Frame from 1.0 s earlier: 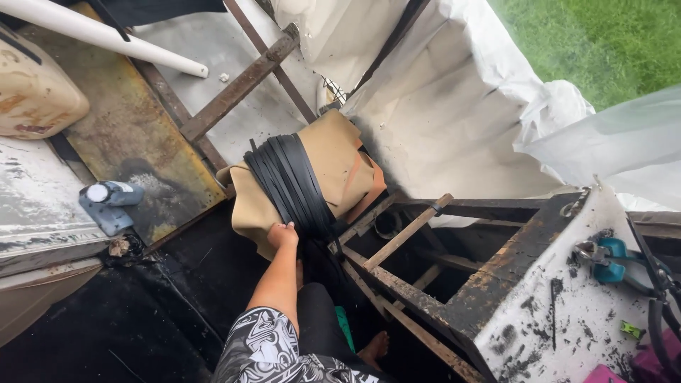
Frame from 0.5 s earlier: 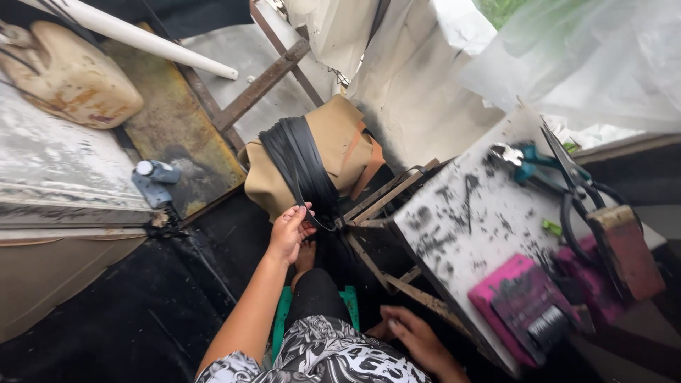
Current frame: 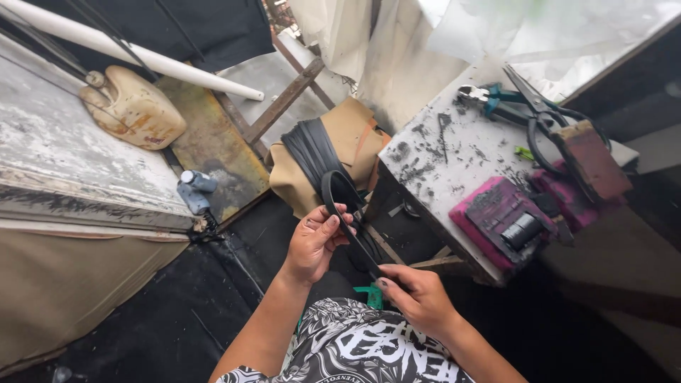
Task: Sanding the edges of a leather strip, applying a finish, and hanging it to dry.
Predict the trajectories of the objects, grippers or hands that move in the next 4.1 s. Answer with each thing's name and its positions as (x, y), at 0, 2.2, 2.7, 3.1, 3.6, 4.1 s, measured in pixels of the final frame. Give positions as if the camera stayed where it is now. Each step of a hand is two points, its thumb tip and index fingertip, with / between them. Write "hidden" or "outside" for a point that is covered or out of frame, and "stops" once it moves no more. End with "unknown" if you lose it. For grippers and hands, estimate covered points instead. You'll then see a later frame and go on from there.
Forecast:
black leather strip: (349, 229) (342, 155) (330, 173) (342, 201) (396, 216) (400, 231)
reddish-brown sanding block: (592, 162) (592, 162) (592, 162) (592, 162) (590, 160) (609, 176)
right hand: (383, 286)/(378, 271) (594, 36)/(582, 6) (560, 89)/(549, 73) (420, 153)/(417, 143) (593, 168)/(604, 144) (680, 207)/(618, 192)

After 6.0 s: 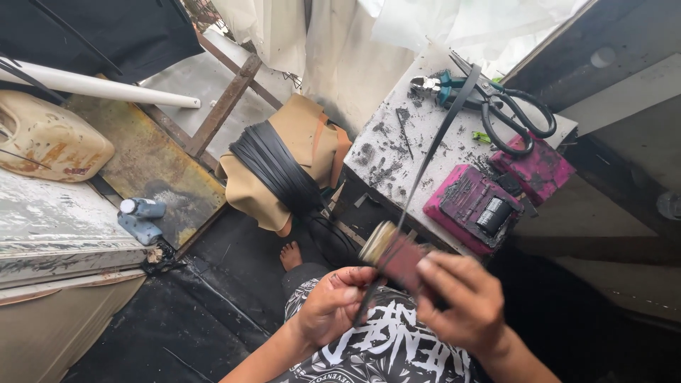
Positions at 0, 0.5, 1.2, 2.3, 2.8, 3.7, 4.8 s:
black leather strip: (387, 255) (393, 239) (397, 214) (404, 222) (380, 251) (392, 238) (386, 246)
reddish-brown sanding block: (402, 259) (398, 271) (408, 256) (410, 252) (386, 292) (394, 274) (390, 283)
left hand: (357, 301)/(377, 273) (360, 313)/(376, 261) (364, 295)/(377, 253) (352, 306)/(372, 268) (363, 287)/(368, 271) (360, 287)/(370, 272) (365, 283)/(376, 253)
right hand: (423, 286)/(425, 263) (418, 308)/(417, 283) (426, 293)/(426, 271) (425, 291)/(424, 271) (414, 312)/(415, 288) (419, 303)/(419, 277) (416, 304)/(415, 280)

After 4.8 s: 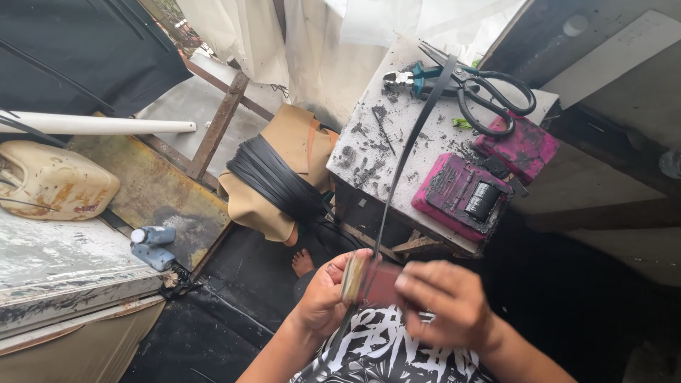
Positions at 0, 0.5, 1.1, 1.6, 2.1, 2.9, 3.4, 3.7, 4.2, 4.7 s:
reddish-brown sanding block: (381, 284) (371, 305) (389, 257) (411, 241) (413, 241) (378, 310) (383, 291) (386, 282) (386, 283) (375, 304)
left hand: (359, 287)/(369, 255) (344, 309)/(369, 265) (357, 296)/(370, 254) (349, 306)/(371, 267) (365, 294)/(377, 254) (367, 282)/(373, 258) (354, 305)/(374, 265) (355, 299)/(372, 272) (364, 290)/(373, 259) (359, 304)/(370, 255)
right hand: (409, 302)/(404, 279) (405, 305)/(401, 286) (415, 285)/(411, 261) (427, 270)/(424, 246) (427, 278)/(424, 257) (412, 317)/(406, 293) (420, 298)/(413, 278) (414, 299)/(413, 278) (413, 304)/(410, 284) (406, 310)/(404, 288)

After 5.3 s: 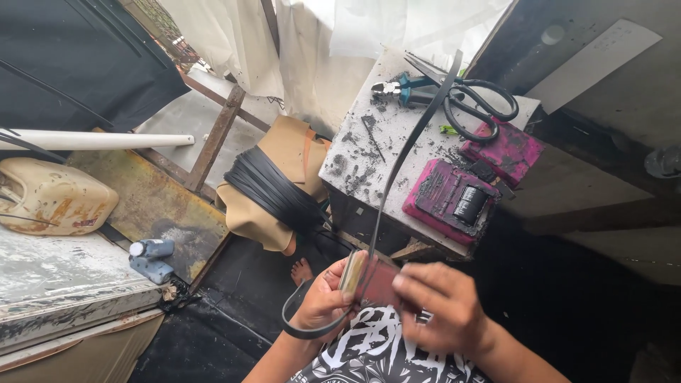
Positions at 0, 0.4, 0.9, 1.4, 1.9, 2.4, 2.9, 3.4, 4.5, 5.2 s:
black leather strip: (373, 240) (376, 251) (371, 251) (375, 250) (364, 252) (366, 251) (365, 261) (360, 238) (350, 258) (342, 267)
reddish-brown sanding block: (379, 280) (370, 302) (370, 302) (368, 303) (371, 294) (372, 299) (394, 252) (390, 263) (408, 251) (411, 259)
left hand: (354, 294)/(365, 262) (342, 312)/(364, 266) (351, 296)/(360, 268) (347, 315)/(362, 277) (352, 288)/(356, 272) (350, 306)/(361, 260) (343, 305)/(356, 267) (344, 282)/(354, 265) (335, 307)/(343, 261) (332, 293)/(340, 255)
right hand: (405, 307)/(399, 283) (402, 314)/(396, 291) (401, 315)/(395, 292) (399, 306)/(394, 288) (397, 313)/(389, 293) (394, 323)/(389, 301) (416, 278)/(413, 251) (414, 287)/(411, 268) (424, 281)/(422, 262) (427, 290)/(423, 272)

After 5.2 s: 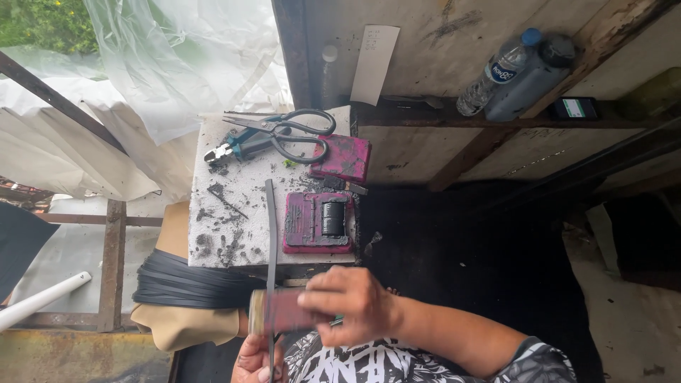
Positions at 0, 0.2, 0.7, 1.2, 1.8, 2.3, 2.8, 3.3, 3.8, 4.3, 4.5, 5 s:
black leather strip: (271, 335) (265, 323) (270, 340) (272, 322) (267, 370) outside outside outside outside outside outside outside
reddish-brown sanding block: (289, 311) (278, 366) (288, 306) (280, 348) (276, 313) (267, 363) (266, 369) (266, 372) (265, 376) (277, 319) (277, 306) (322, 204)
left hand: (271, 368)/(266, 324) (260, 339)/(268, 323) (271, 357)/(268, 327) (269, 361)/(270, 312) (274, 337)/(276, 321) (266, 361)/(276, 311) (279, 344)/(281, 307) (270, 372)/(279, 306) (279, 341)/(281, 310) (286, 360)/(285, 309) (281, 369)/(288, 314) outside/(282, 322)
right hand: (320, 328)/(302, 318) (311, 356)/(297, 346) (317, 321)/(301, 301) (312, 344)/(298, 332) (313, 322)/(295, 304) (311, 351)/(291, 336) (311, 353)/(293, 338) (310, 350)/(295, 338) (311, 357)/(295, 342) (322, 329)/(306, 309) (320, 323)/(302, 312) (353, 228)/(351, 205)

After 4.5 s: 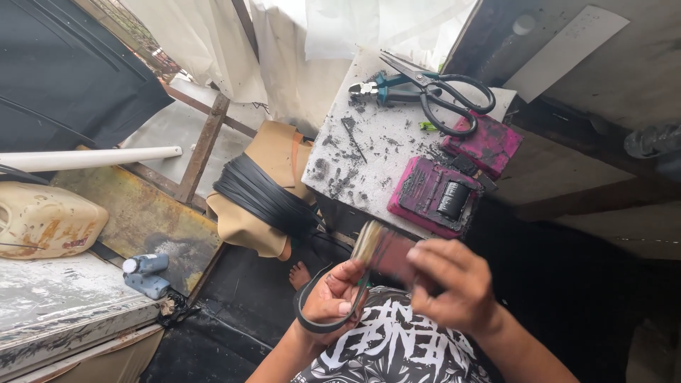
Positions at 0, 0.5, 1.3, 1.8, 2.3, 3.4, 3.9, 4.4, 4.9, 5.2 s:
black leather strip: (317, 328) (315, 336) (335, 318) (338, 215) (310, 161) (335, 123) (395, 166) (393, 166) (414, 176) (438, 186)
reddish-brown sanding block: (392, 254) (483, 178) (483, 114) stops
left hand: (350, 308)/(367, 264) (338, 320)/(359, 269) (349, 304)/(380, 262) (283, 232)/(300, 204) (289, 139)/(297, 172) (329, 125)/(330, 117) (385, 163)/(386, 157) (378, 160)/(380, 157) (408, 171)/(405, 169) (427, 180)/(426, 179)
right hand: (411, 289)/(406, 271) (489, 217)/(506, 193) (421, 251)/(410, 222) (491, 200)/(485, 188) (510, 147)/(500, 134) (464, 157)/(456, 150) (464, 189)/(456, 190) (457, 189)/(449, 188) (491, 201)/(481, 201) (515, 210)/(505, 210)

